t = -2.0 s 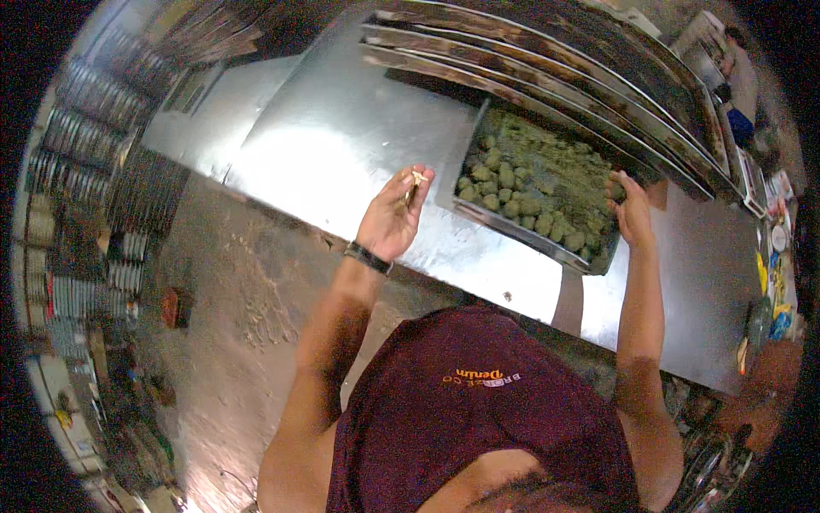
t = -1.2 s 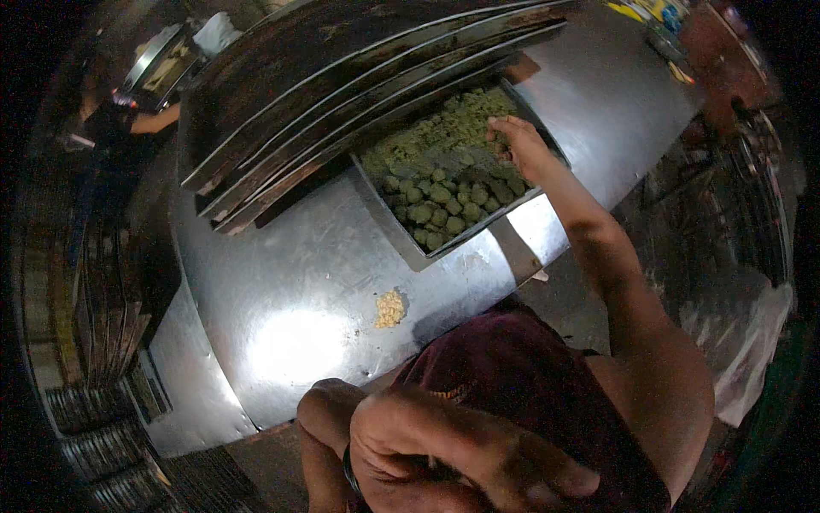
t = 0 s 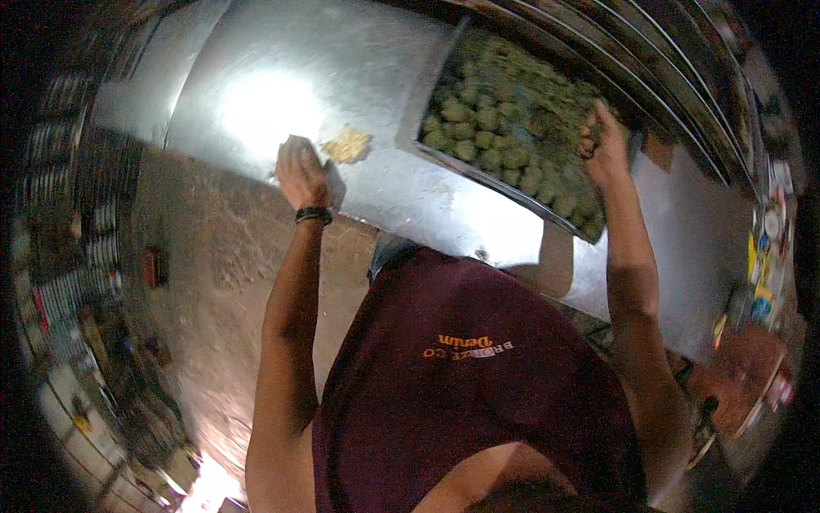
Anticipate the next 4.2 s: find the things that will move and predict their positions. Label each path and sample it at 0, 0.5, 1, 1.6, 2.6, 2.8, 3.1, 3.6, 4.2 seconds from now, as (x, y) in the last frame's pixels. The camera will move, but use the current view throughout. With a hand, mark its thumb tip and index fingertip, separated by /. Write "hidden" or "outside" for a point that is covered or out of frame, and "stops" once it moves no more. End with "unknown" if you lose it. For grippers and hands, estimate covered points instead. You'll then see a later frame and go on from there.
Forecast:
green dough ball: (594, 132) (591, 120) (520, 122) (536, 142) stops
left hand: (309, 155)/(300, 141) (316, 156)/(312, 142) (326, 169)/(322, 147) (311, 156)/(293, 145) (315, 159)/(307, 153) (319, 160)/(315, 154) (317, 158)/(306, 150) (320, 159)/(303, 151) (330, 166)/(321, 154)
right hand: (599, 102)/(592, 114) (601, 101)/(591, 108) (534, 115)/(535, 116) (543, 139)/(530, 120) (530, 122)/(519, 107) (553, 128)/(542, 110) (556, 156)/(546, 143) (565, 146)/(562, 138) (608, 98)/(602, 109)

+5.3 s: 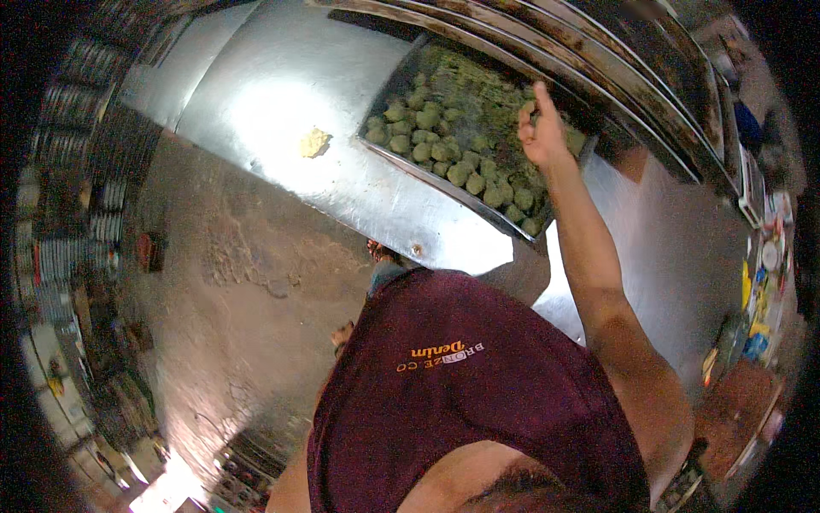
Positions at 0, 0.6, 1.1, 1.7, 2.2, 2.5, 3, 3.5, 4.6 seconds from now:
green dough ball: (532, 118) (505, 126) (492, 112) hidden hidden hidden hidden hidden hidden
green dough ball: hidden hidden hidden hidden hidden hidden (551, 122) (583, 162) (538, 138)
left hand: (348, 318)/(340, 320) (311, 238)/(309, 238) (286, 253)/(288, 260) (331, 291)/(331, 293) (333, 277)/(338, 288) (336, 286)/(334, 288) (417, 102)/(422, 92) (513, 152)/(524, 127) (488, 83)/(490, 88)
right hand: (536, 89)/(527, 101) (513, 88)/(509, 111) (485, 107)/(500, 118) (510, 119)/(504, 104) (506, 121)/(507, 117) (499, 119)/(500, 111) (547, 105)/(549, 97) (578, 159)/(581, 147) (545, 118)/(542, 117)

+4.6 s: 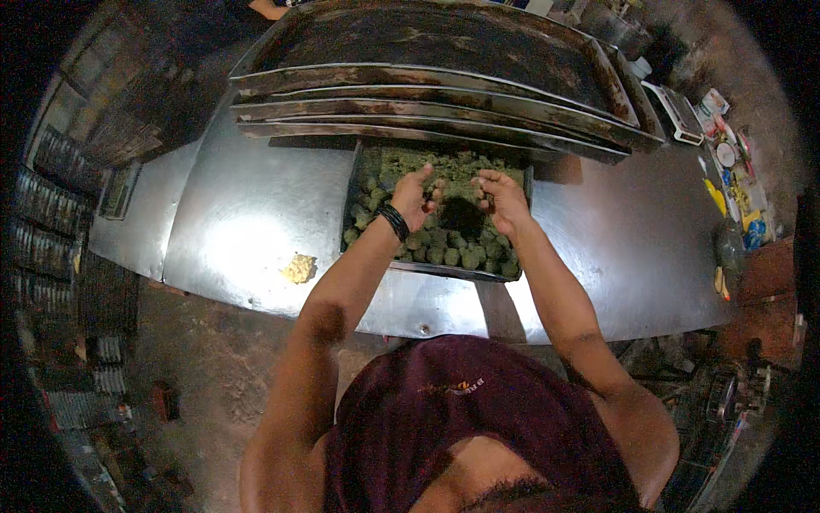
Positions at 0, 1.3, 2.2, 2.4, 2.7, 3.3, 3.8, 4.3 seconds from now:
green dough ball: (486, 195) hidden (497, 188) (489, 197) (500, 198) (492, 200) (489, 201) (492, 215)
green dough ball: (430, 191) hidden (434, 191) (435, 190) (435, 188) (432, 195) (430, 200) (437, 213)
left hand: (429, 166)/(431, 168) (411, 162)/(415, 186) (422, 160)/(435, 176) (428, 155)/(438, 179) (431, 156)/(437, 178) (423, 175)/(431, 191) (423, 170)/(427, 189) (438, 183)/(440, 195)
right hand: (485, 176)/(482, 175) (473, 156)/(482, 176) (502, 157)/(494, 174) (492, 169)/(488, 187) (505, 169)/(495, 185) (487, 171)/(485, 189) (485, 171)/(486, 189) (492, 188)/(487, 202)

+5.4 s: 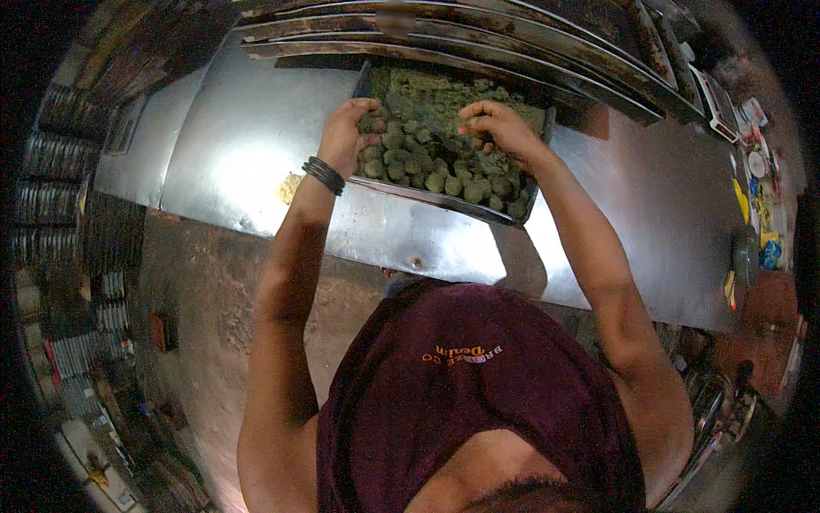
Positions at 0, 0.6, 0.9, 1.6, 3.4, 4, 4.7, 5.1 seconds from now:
green dough ball: (477, 128) (453, 137) hidden hidden hidden hidden hidden hidden
green dough ball: hidden hidden hidden hidden (419, 115) (356, 152) (448, 118) (449, 118)
left hand: (365, 98)/(375, 105) (410, 137)/(412, 122) (407, 134)/(407, 115) (444, 143)/(438, 131) (404, 81)/(413, 106) (351, 128)/(358, 140) (454, 94)/(460, 108) (464, 107)/(467, 115)
right hand: (468, 115)/(467, 126) (455, 139)/(456, 135) (523, 155)/(526, 137) (491, 141)/(495, 133) (490, 121)/(480, 117) (495, 160)/(491, 153) (449, 114)/(459, 91) (474, 115)/(474, 106)

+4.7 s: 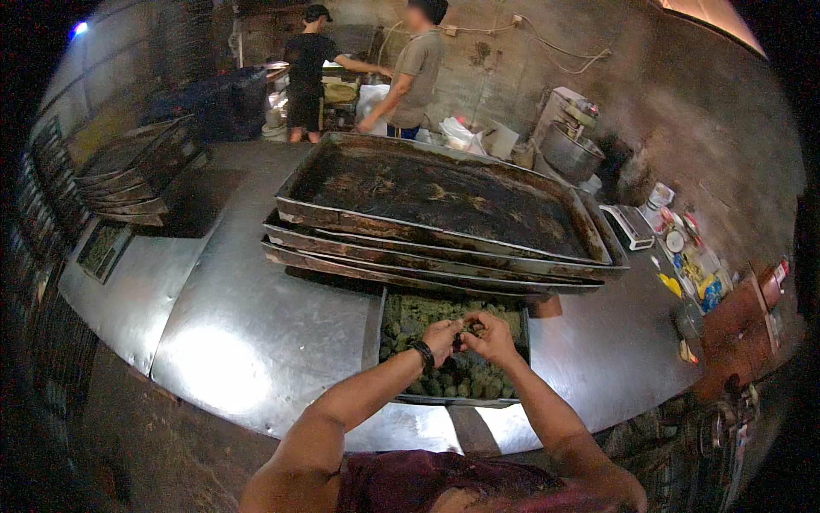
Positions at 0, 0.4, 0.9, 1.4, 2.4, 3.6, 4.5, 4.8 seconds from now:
left hand: (462, 318)/(464, 327) (467, 325)/(467, 331) (448, 316)/(456, 327) (446, 310)/(458, 323) (463, 322)/(470, 327) (455, 303)/(459, 320) (457, 326)/(461, 334) (457, 324)/(463, 332)
right hand: (465, 337)/(469, 317) (478, 332)/(474, 324) (498, 310)/(498, 324) (508, 313)/(502, 319) (488, 329)/(484, 323) (495, 332)/(493, 329) (496, 323)/(489, 325) (497, 317)/(492, 326)

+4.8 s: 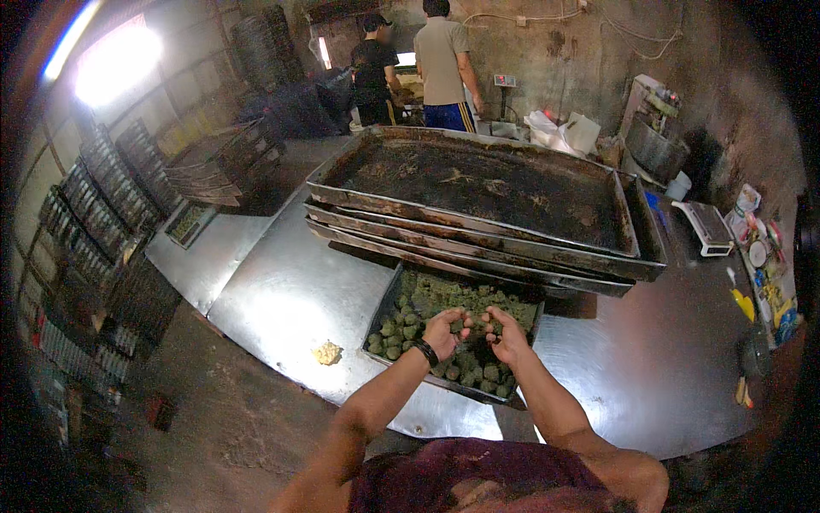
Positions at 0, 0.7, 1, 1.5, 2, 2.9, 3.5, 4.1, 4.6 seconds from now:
green dough ball: (457, 326) (450, 321) (447, 316) (437, 330) (394, 324) hidden hidden hidden hidden
green dough ball: (495, 327) (491, 343) (499, 331) (497, 328) (492, 319) (498, 343) hidden hidden hidden
left hand: (454, 305)/(459, 313) (458, 298)/(458, 312) (452, 293)/(458, 305) (431, 305)/(440, 316) (391, 304)/(399, 311) (411, 337)/(415, 319) (440, 378)/(438, 348) (445, 380)/(444, 349) (409, 343)/(411, 327)
right hand: (499, 304)/(495, 314) (507, 313)/(498, 330) (511, 308)/(501, 315) (495, 307)/(490, 312) (494, 299)/(486, 310) (491, 342)/(496, 334) (505, 328)/(507, 326) (502, 306)/(498, 309) (502, 295)/(503, 311)

